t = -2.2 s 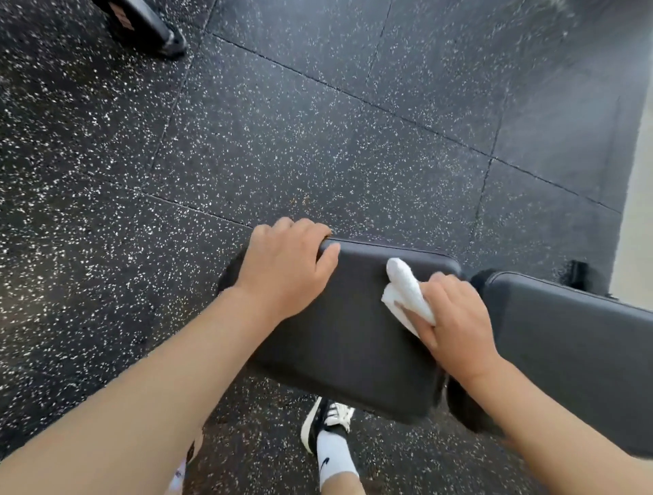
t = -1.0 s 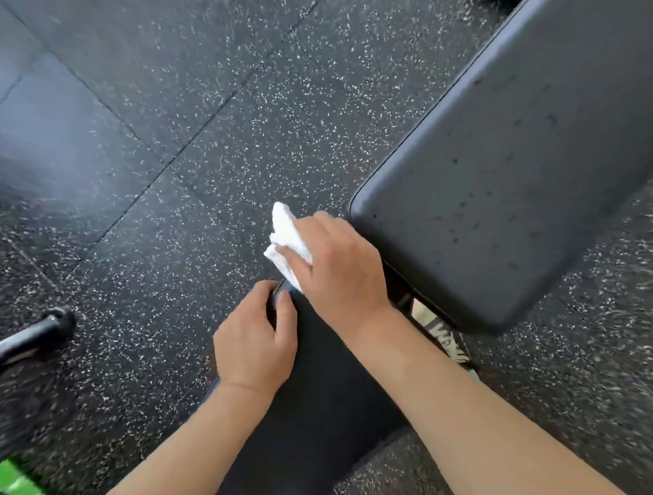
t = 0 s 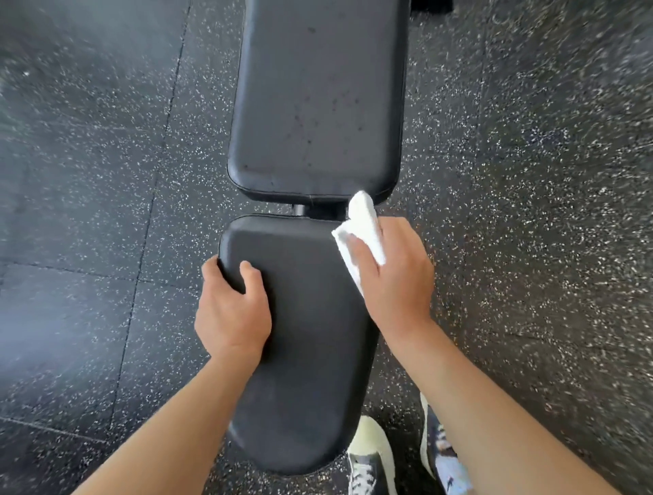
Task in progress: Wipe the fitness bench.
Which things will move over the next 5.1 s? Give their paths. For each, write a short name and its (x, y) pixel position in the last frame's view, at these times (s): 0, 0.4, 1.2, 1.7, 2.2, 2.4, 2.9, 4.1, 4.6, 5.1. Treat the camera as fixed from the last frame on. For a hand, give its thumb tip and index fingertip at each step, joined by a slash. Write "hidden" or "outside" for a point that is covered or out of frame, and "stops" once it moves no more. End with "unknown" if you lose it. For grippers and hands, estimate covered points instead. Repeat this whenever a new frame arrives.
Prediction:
white cleaning cloth: (359, 235) (364, 318) (384, 327) (364, 390) (386, 280) (343, 350) (334, 225) (197, 231) (195, 313) (227, 421)
left hand: (240, 264)/(220, 261) (237, 265)/(225, 267) (237, 263)/(222, 266) (234, 262)/(221, 265) (236, 263)/(223, 262) (234, 264)/(225, 265) (236, 263)/(227, 270) (238, 265)/(229, 269) (224, 386)/(227, 369) (214, 437)/(240, 420)
right hand: (352, 232)/(375, 245) (360, 320)/(372, 333) (384, 321)/(389, 341) (355, 393)/(368, 411) (385, 275)/(401, 293) (337, 356)/(357, 372) (320, 226)/(350, 226) (190, 234)/(191, 204) (192, 317)/(195, 293) (230, 418)/(247, 407)

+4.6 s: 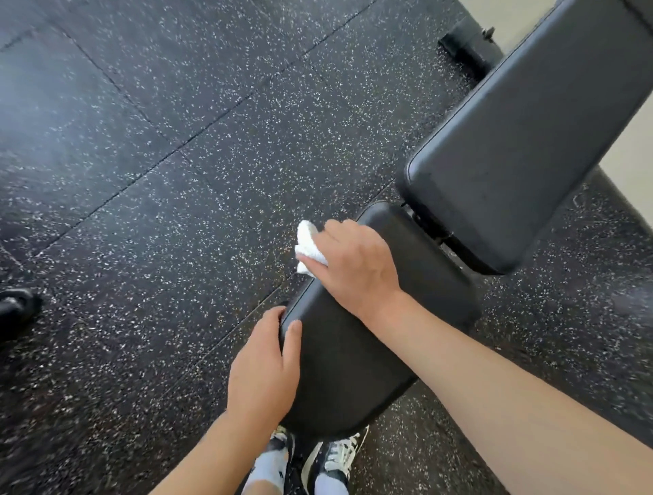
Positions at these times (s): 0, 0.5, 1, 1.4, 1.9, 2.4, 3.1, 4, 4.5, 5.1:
white cleaning cloth: (308, 248) (281, 354) (381, 265) (439, 309) (334, 364) (439, 236) (420, 172) (497, 170) (446, 182) (438, 87)
left hand: (292, 323)/(285, 307) (254, 358)/(276, 358) (311, 280)/(313, 294) (374, 234)/(356, 236) (391, 194)/(371, 218) (387, 197)/(376, 219) (396, 188)/(395, 199) (388, 186)/(385, 201) stops
right hand: (305, 249)/(320, 232) (288, 354)/(303, 354) (375, 266)/(392, 246) (437, 310)/(446, 298) (365, 364)/(355, 368) (437, 234)/(450, 235) (428, 175)/(432, 167) (500, 163)/(502, 161) (458, 179)/(458, 180) (438, 88)/(440, 84)

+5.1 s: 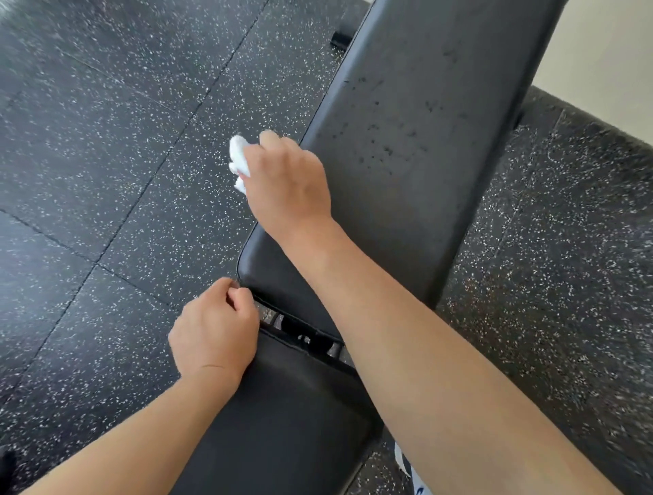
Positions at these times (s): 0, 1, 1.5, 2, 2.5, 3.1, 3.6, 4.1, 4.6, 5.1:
white cleaning cloth: (240, 162) (322, 260) (241, 217) (292, 132) (382, 197) (387, 261) (371, 299) (446, 172) (417, 201) (364, 135)
left hand: (229, 296)/(229, 315) (233, 295)/(231, 313) (234, 293)/(233, 311) (232, 296)/(235, 308) (240, 279)/(237, 307) (264, 267)/(254, 236) (291, 171)/(287, 205) (293, 169)/(282, 199) stops
right hand: (239, 164)/(241, 157) (324, 251)/(340, 247) (233, 221)/(236, 190) (284, 127)/(303, 138) (372, 192)/(388, 189) (387, 261)/(393, 241) (381, 304)/(388, 290) (442, 169)/(455, 157) (436, 183)/(423, 200) (358, 132)/(363, 108)

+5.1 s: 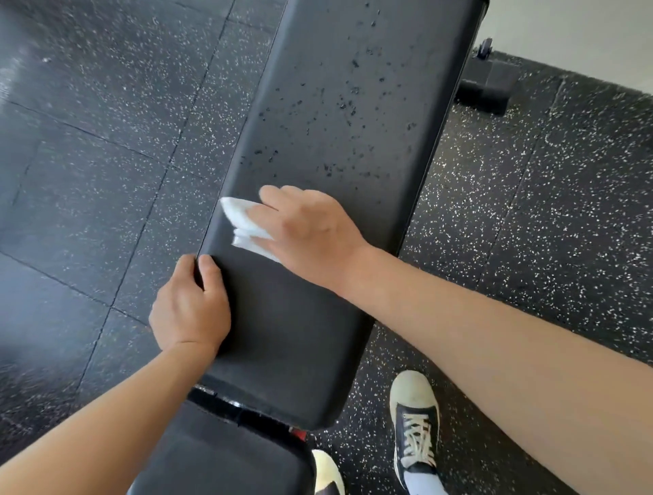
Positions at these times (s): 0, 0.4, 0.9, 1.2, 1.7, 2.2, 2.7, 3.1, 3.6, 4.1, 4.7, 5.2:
white cleaning cloth: (247, 227) (278, 222) (250, 270) (246, 169) (319, 229) (226, 261) (184, 200) (366, 143) (292, 243) (259, 334) (263, 151) (270, 97)
left hand: (197, 261)/(202, 283) (200, 259)/(203, 279) (199, 260)/(201, 281) (199, 259)/(205, 278) (193, 262)/(202, 270) (192, 262)/(204, 277) (193, 262)/(202, 278) (193, 261)/(204, 268) (194, 263)/(202, 282) (194, 262)/(201, 284) (192, 264)/(201, 280) (193, 262)/(203, 276)
right hand: (240, 225)/(239, 202) (279, 219)/(295, 208) (249, 262)/(266, 252) (233, 166)/(248, 152) (319, 222)/(327, 214) (232, 253)/(249, 254) (181, 198)/(179, 191) (353, 134)/(379, 142) (291, 238)/(307, 229) (273, 325)/(270, 321) (250, 150)/(275, 149) (256, 93)/(288, 86)

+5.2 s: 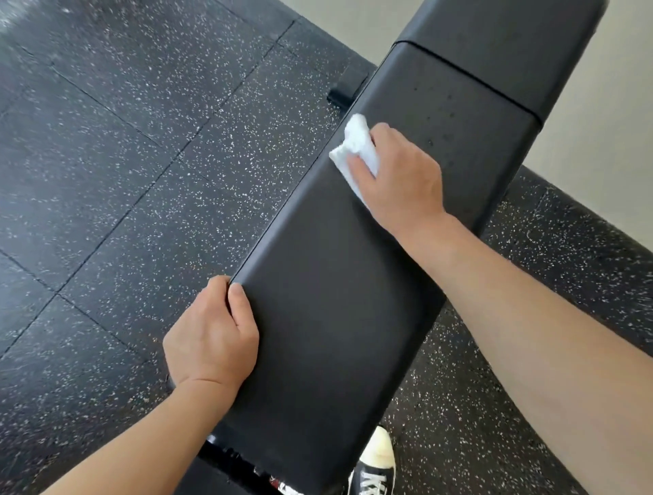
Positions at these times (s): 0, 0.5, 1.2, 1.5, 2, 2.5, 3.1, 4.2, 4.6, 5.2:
white cleaning cloth: (355, 151) (296, 221) (278, 164) (219, 259) (174, 385) (332, 223) (437, 185) (412, 187) (368, 122) (441, 180)
left hand: (230, 287)/(230, 302) (233, 288)/(236, 293) (231, 285)/(233, 302) (223, 299)/(229, 301) (150, 356)/(183, 349) (252, 225)/(262, 260) (281, 174)/(289, 211) (279, 182)/(289, 209) stops
right hand: (346, 144)/(372, 146) (291, 211)/(309, 203) (268, 162)/(294, 165) (211, 256)/(247, 247) (189, 388)/(181, 370) (329, 221)/(346, 222) (435, 185)/(452, 195) (418, 182)/(427, 184) (367, 115)/(384, 127) (453, 169)/(457, 168)

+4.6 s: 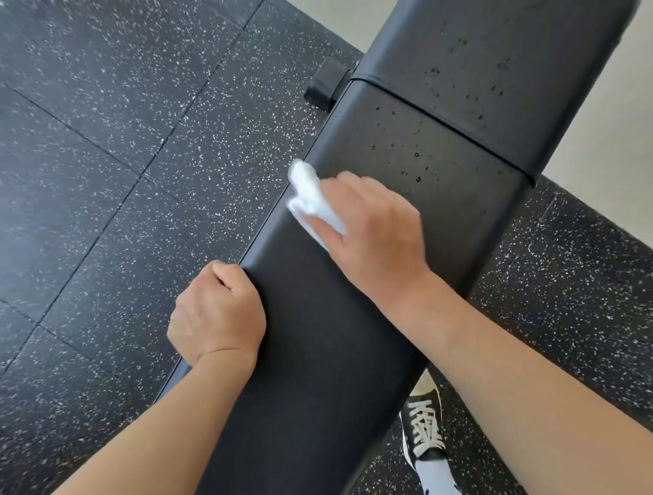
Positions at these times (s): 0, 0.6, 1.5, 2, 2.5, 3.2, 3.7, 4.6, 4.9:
white cleaning cloth: (310, 200) (404, 261) (280, 160) (416, 199) (291, 298) (198, 404) (244, 250) (308, 390) (502, 172)
left hand: (212, 272)/(229, 298) (213, 269)/(228, 298) (214, 272)/(231, 296) (214, 270)/(231, 292) (211, 270)/(228, 287) (183, 346)/(185, 376) (160, 352)/(184, 374) (277, 197)/(280, 224) (274, 160)/(256, 179)
right hand: (306, 195)/(331, 202) (417, 252)/(424, 244) (274, 159)/(293, 153) (410, 194)/(435, 205) (296, 298)/(307, 288) (203, 407)/(213, 387) (229, 256)/(251, 227) (338, 383)/(339, 391) (494, 171)/(512, 181)

